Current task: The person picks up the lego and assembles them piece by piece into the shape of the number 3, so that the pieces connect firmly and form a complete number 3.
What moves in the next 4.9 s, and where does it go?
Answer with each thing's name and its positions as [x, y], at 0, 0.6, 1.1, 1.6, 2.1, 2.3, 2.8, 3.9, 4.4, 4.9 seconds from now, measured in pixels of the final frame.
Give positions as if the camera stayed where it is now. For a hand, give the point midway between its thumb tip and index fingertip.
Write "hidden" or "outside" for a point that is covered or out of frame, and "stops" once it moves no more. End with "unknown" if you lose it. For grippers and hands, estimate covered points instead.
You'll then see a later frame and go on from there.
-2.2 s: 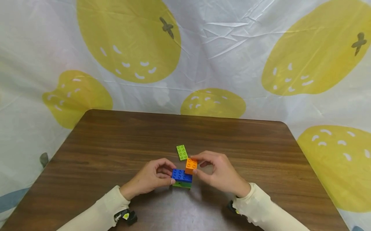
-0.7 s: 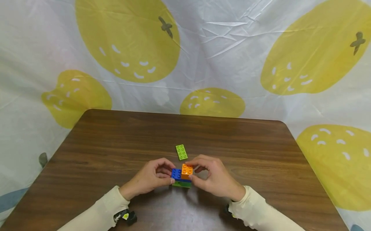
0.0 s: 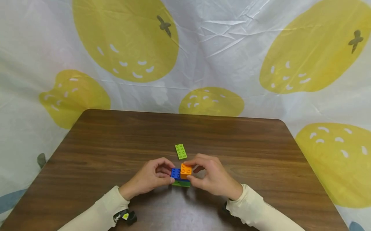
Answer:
right hand: [187, 169] [188, 168] [186, 167] [188, 160] [188, 153] [187, 153] [186, 149] [184, 146] stops

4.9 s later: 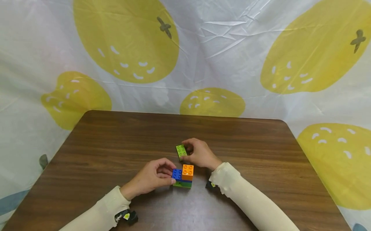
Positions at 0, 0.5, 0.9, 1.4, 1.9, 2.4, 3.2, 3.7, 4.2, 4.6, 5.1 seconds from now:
right hand: [184, 149] [183, 149] [184, 149] [186, 150] [187, 149] [189, 148] [191, 148] [192, 150] [192, 152] [192, 154] [190, 157]

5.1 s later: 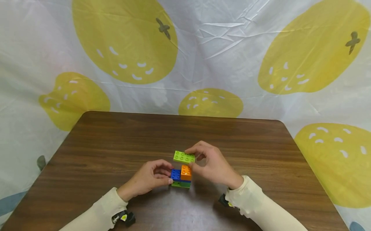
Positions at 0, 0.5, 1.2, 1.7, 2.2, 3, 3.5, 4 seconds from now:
lime green flat lego plate: [184, 157] [183, 162] [181, 167] stops
right hand: [189, 157] [188, 161] [187, 166] stops

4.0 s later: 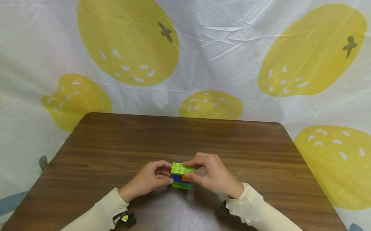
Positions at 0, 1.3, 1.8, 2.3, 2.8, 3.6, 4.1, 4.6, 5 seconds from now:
orange square lego brick: [185, 178] [187, 178] [187, 178] [188, 178] [188, 178] [189, 174] [190, 170] [190, 165] [192, 162]
lime green flat lego plate: [183, 169] [183, 169] [183, 169] [183, 169] [183, 169] [185, 165] [186, 160] [186, 156] [187, 153]
left hand: [177, 172] [178, 173] [178, 173] [178, 173] [177, 173] [179, 171] [179, 169] [179, 165] [180, 162]
right hand: [186, 167] [190, 166] [192, 169] [191, 173] [192, 174] [193, 171] [193, 168] [195, 164] [196, 160]

